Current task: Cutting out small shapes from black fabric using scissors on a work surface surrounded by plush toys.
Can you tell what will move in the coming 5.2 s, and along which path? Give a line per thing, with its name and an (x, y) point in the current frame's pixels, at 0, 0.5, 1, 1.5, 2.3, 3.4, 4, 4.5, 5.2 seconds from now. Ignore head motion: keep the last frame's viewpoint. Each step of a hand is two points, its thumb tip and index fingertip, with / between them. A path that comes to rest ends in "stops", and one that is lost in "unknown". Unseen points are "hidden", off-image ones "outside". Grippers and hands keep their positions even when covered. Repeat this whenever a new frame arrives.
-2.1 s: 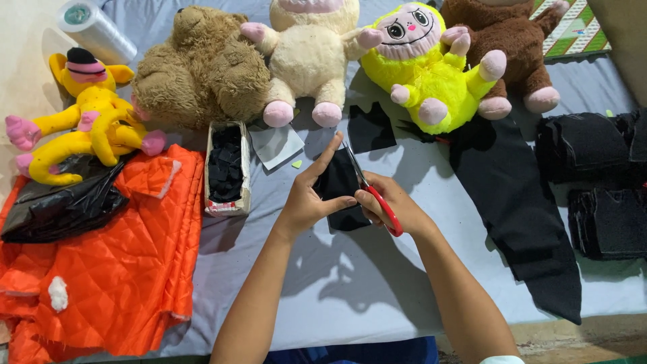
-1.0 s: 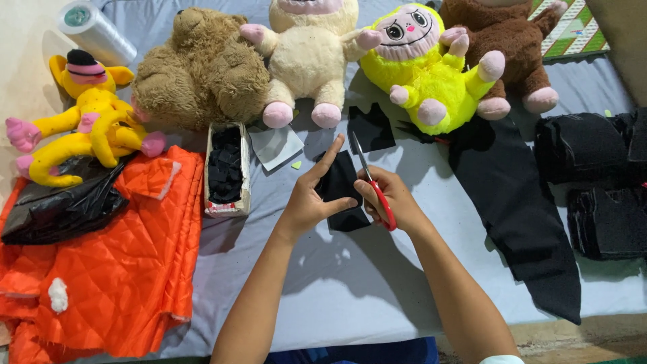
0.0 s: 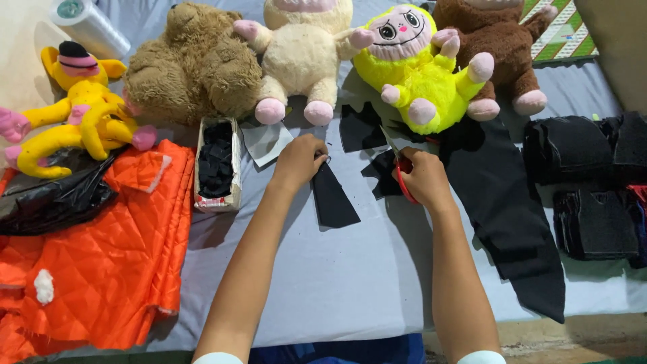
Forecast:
red-handled scissors: (399, 167) (401, 166) (400, 167) (401, 167) (400, 167) (399, 167) (384, 164) (363, 174) (364, 206)
small black fabric cutout: (382, 173) (382, 173) (383, 173) (383, 173) (383, 173) (382, 174) (349, 160) (318, 159) (332, 166)
wedge-shaped black fabric piece: (333, 199) (333, 199) (333, 199) (333, 199) (333, 199) (340, 238) (331, 236) stops
left hand: (325, 157)/(326, 154) (327, 147)/(329, 144) (328, 142)/(332, 139) (325, 143)/(329, 141) (281, 139)/(280, 142) (341, 228)/(342, 220) (340, 162)/(348, 161) (307, 146)/(310, 140) (327, 158)/(327, 144)
right hand: (398, 168)/(400, 157) (395, 168)/(400, 156) (394, 168)/(400, 155) (397, 170)/(400, 157) (395, 169)/(400, 159) (396, 168)/(400, 160) (370, 168)/(369, 165) (368, 185)/(367, 168) (372, 220)/(352, 185)

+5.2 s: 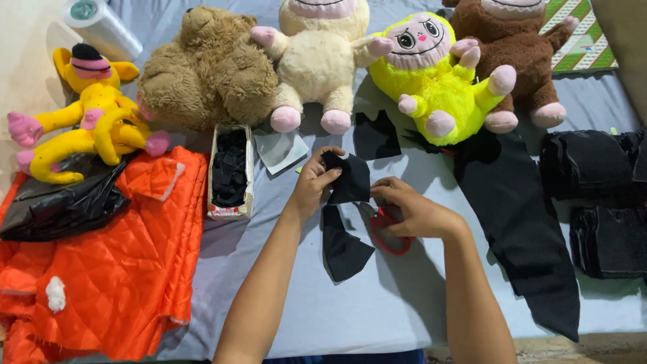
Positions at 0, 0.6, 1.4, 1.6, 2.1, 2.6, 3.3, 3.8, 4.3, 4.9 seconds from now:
red-handled scissors: (385, 224) (386, 250) stops
small black fabric cutout: (349, 178) (359, 179) (374, 140) (374, 138) (370, 141) (368, 134) (366, 140) (378, 141) stops
wedge-shaped black fabric piece: (343, 248) (343, 248) (343, 248) (343, 248) (343, 248) (343, 248) (343, 248) (351, 236) (339, 187) (354, 193)
left hand: (342, 169)/(342, 154) (346, 167)/(344, 140) (337, 159)/(328, 136) (337, 159)/(328, 136) (340, 164)/(338, 144) (340, 163)/(340, 146) (338, 160)/(340, 146) (341, 170)/(358, 178) (342, 177)/(340, 168) (348, 188)/(354, 162)
right hand: (387, 234)/(367, 197) (374, 170)/(367, 166) (384, 125)/(384, 117) (389, 116)/(387, 104) (389, 131)/(393, 129) (367, 143)/(370, 142) (365, 149)/(370, 139) (350, 223)/(351, 220) (369, 191)/(370, 183) (369, 203)/(358, 196)

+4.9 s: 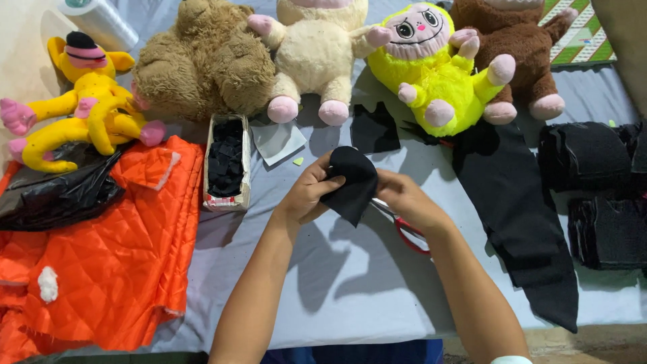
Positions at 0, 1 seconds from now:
wedge-shaped black fabric piece: (351, 184) (372, 244)
left hand: (345, 178)/(351, 152) (352, 228)/(368, 196)
right hand: (367, 193)/(355, 186) (382, 243)/(376, 242)

